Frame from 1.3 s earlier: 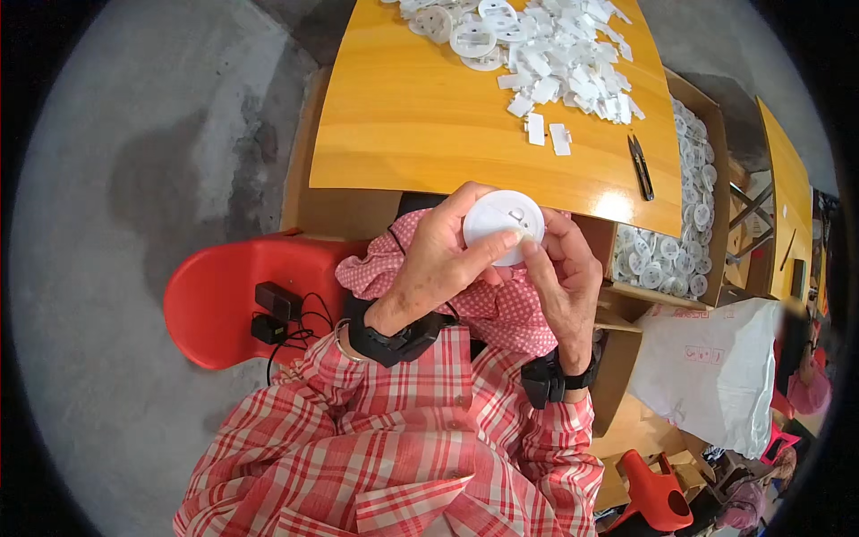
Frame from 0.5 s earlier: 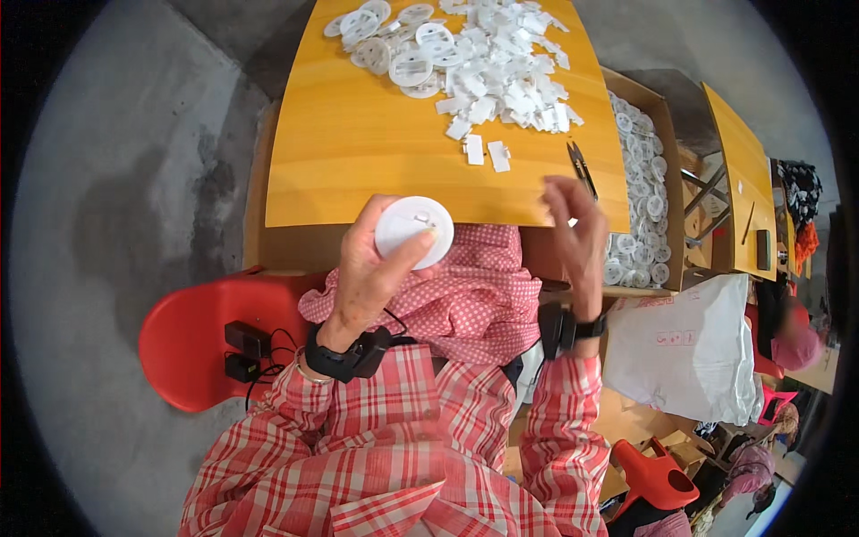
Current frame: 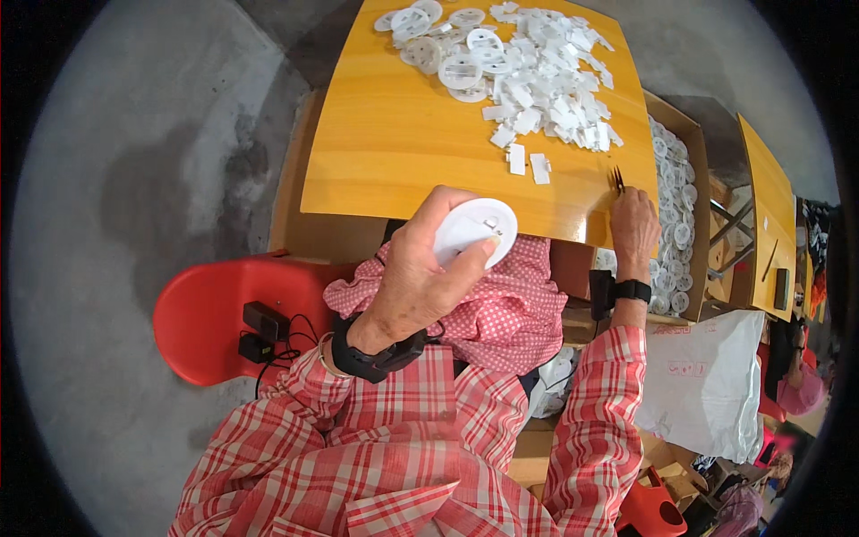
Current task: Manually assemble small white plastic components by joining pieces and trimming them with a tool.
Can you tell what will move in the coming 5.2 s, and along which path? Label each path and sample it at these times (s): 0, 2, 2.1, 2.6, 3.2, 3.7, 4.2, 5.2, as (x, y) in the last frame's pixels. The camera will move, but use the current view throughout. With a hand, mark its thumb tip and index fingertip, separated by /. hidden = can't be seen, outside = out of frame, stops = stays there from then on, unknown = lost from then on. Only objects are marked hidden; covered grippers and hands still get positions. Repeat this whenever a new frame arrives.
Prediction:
white round plastic disc: (476, 234) (517, 277) (518, 278) (588, 337) (641, 498) (638, 528) (645, 535) outside
black thread snips: (619, 184) (562, 306) (564, 308) (618, 387) (641, 531) outside outside outside
left hand: (489, 246)/(480, 211) (524, 288)/(536, 250) (525, 289)/(538, 251) (585, 354)/(614, 321) (633, 502)/(663, 490) (629, 532)/(652, 523) outside/(658, 530) outside/(665, 532)
right hand: (620, 196)/(624, 198) (562, 318)/(571, 296) (561, 321)/(570, 298) (600, 398)/(619, 375) (619, 518)/(638, 511) outside outside outside

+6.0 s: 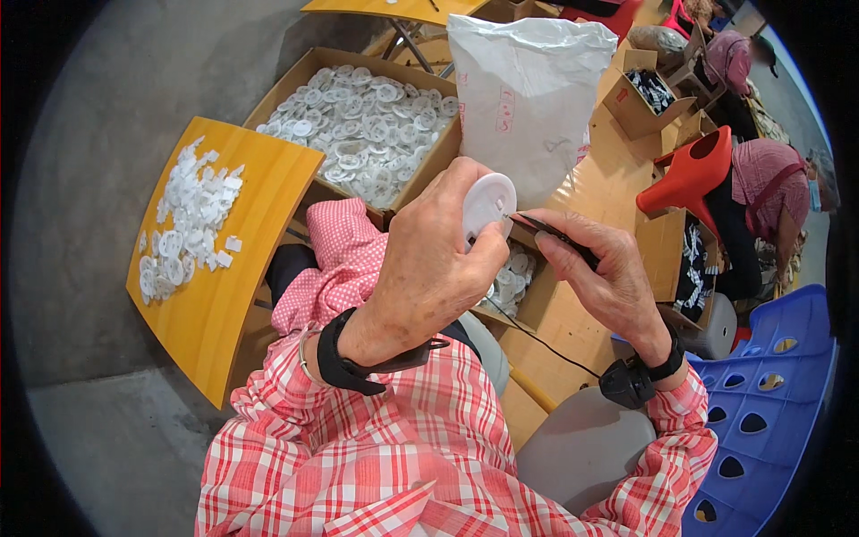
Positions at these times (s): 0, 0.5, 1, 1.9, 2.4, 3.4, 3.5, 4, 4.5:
white round plastic disc: (489, 209) (509, 199) (509, 201) (517, 205) (501, 213) (530, 214) (533, 217) (529, 224) (514, 214)
black thread snips: (553, 235) (571, 227) (573, 230) (575, 226) (576, 209) (568, 216) (570, 220) (563, 227) (571, 225)
left hand: (495, 224)/(487, 192) (511, 219)/(508, 186) (514, 217)/(509, 183) (515, 224)/(514, 188) (520, 216)/(509, 191) (543, 208)/(539, 202) (543, 211)/(538, 205) (534, 207)/(539, 213) (525, 222)/(523, 206)
right hand: (545, 248)/(530, 223) (560, 240)/(546, 210) (562, 241)/(550, 211) (589, 231)/(559, 210) (546, 227)/(542, 210) (556, 223)/(544, 215) (556, 225)/(547, 219) (548, 230)/(549, 231) (552, 231)/(548, 216)

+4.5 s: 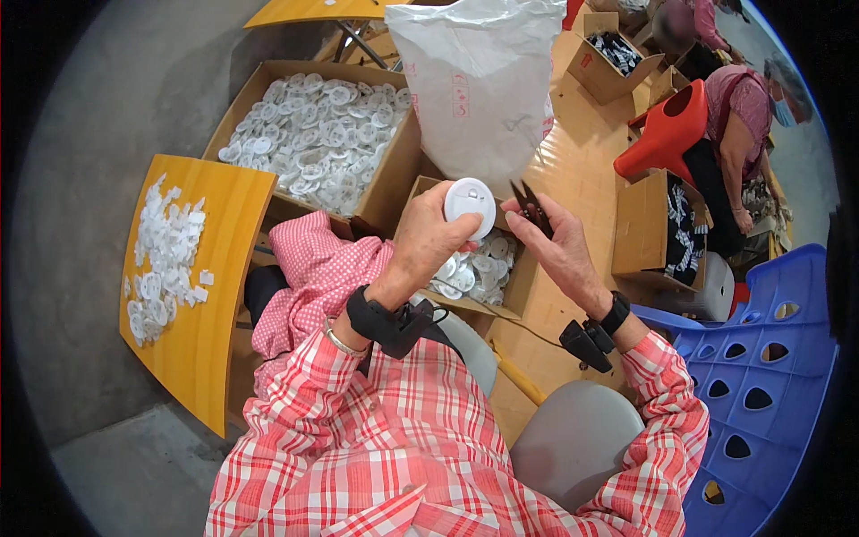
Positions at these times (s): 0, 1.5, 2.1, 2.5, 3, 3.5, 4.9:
white round plastic disc: (470, 208) (430, 209) (224, 325) (211, 334) (221, 318) (247, 293) (280, 282)
black thread snips: (533, 211) (494, 202) (237, 295) (208, 308) (214, 291) (250, 266) (298, 258)
left hand: (482, 215)/(480, 198) (438, 216)/(437, 193) (194, 332)/(219, 306) (190, 345)/(208, 319) (208, 327)/(220, 307) (236, 297)/(248, 280) (271, 292)/(283, 273)
right hand: (513, 220)/(508, 205) (465, 223)/(467, 207) (235, 321)/(231, 292) (214, 324)/(211, 310) (219, 303)/(220, 298) (250, 279)/(254, 277) (292, 275)/(295, 264)

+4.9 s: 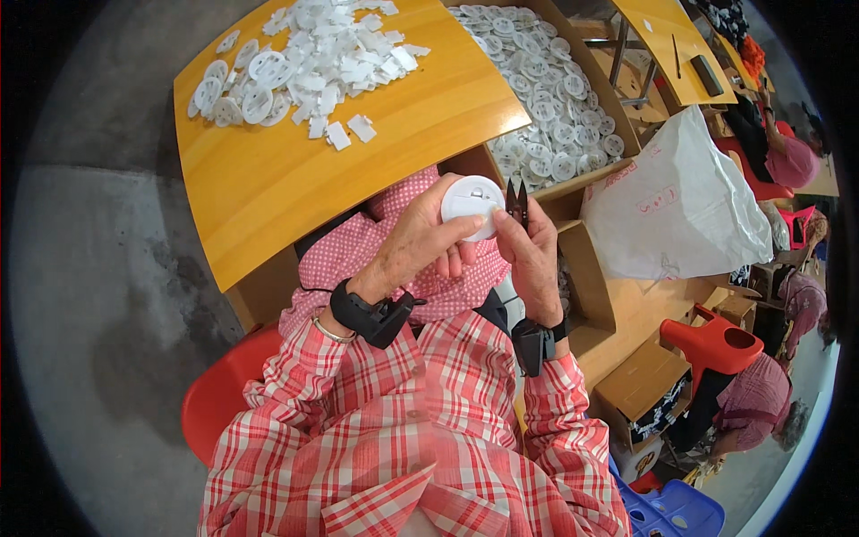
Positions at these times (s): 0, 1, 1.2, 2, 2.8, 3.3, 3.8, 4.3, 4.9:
white round plastic disc: (474, 208) (534, 214) (585, 240) (558, 282) (579, 274) (572, 258) hidden hidden hidden
black thread snips: (517, 207) (565, 223) (604, 254) (568, 298) (589, 292) (586, 275) (552, 275) (522, 275) hidden
left hand: (481, 221)/(482, 202) (480, 233)/(469, 207) (406, 212)/(406, 204) (348, 220)/(352, 218) unknown
right hand: (499, 216)/(496, 203) (556, 223)/(554, 217) (591, 250)/(589, 251) (556, 290)/(559, 292) (579, 285)/(583, 285) (575, 272)/(579, 267) (538, 288)/(535, 290) (512, 277)/(512, 269) (539, 277)/(538, 280)

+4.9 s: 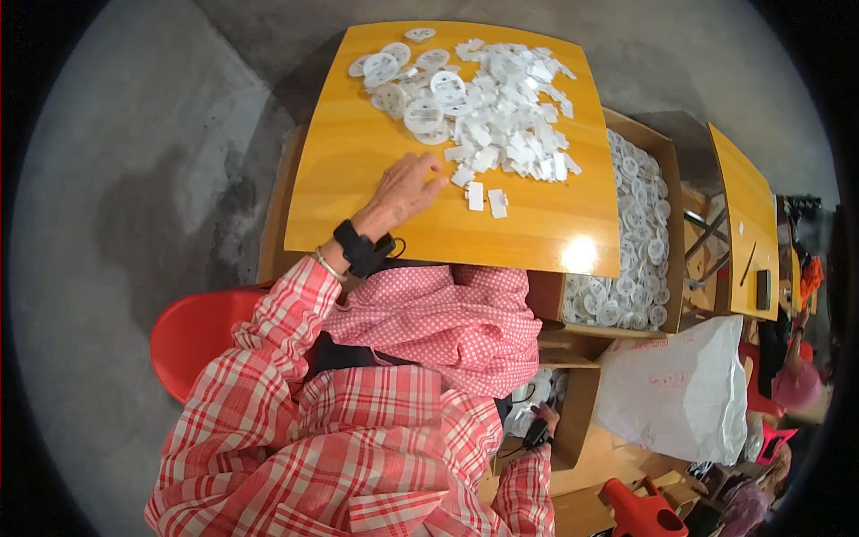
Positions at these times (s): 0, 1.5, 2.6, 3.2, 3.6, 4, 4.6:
white round plastic disc: (389, 99) (428, 212) (409, 212) (424, 231) (432, 238) (437, 246) (431, 254)
small white rectangular plastic cover: (498, 203) (498, 203) (498, 203) (498, 203) (499, 204) (507, 219) (492, 258)
left hand: (441, 181)/(434, 168) (406, 197)/(436, 186) (385, 194)/(421, 186) (421, 245)/(421, 208) (433, 254)/(430, 212) (433, 262)/(433, 217) (434, 268)/(437, 225)
right hand: (544, 400)/(541, 402) (569, 221)/(577, 204) outside/(675, 528) (508, 198)/(517, 195) (511, 200)/(519, 201) (523, 214)/(525, 213) (509, 259)/(508, 237)

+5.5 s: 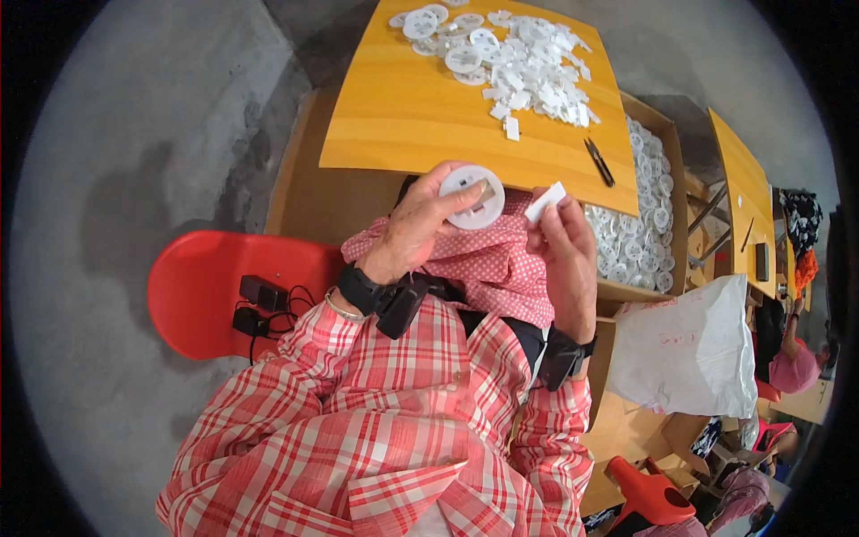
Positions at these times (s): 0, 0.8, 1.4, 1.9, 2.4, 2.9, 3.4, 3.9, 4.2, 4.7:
white round plastic disc: (471, 197) (513, 215) (511, 208) (513, 205) (516, 203) (504, 208) (501, 205) (494, 211) (489, 203) (493, 217)
small white rectangular plastic cover: (545, 203) (533, 214) (528, 198) (522, 196) (522, 197) (509, 195) (505, 192) (500, 194) (494, 188) (499, 203)
left hand: (480, 187)/(482, 175) (483, 210)/(505, 178) (486, 215)/(498, 179) (491, 214)/(500, 176) (492, 212)/(501, 173) (500, 201)/(494, 178) (500, 197)/(494, 177) (500, 212)/(494, 183) (489, 194)/(492, 181) (487, 217)/(489, 193)
right hand: (550, 208)/(533, 198) (542, 232)/(547, 215) (539, 222)/(548, 215) (533, 220)/(542, 210) (535, 218)/(545, 208) (533, 227)/(527, 205) (512, 227)/(529, 208) (511, 234)/(524, 211) (508, 222)/(516, 205) (513, 231)/(516, 209)

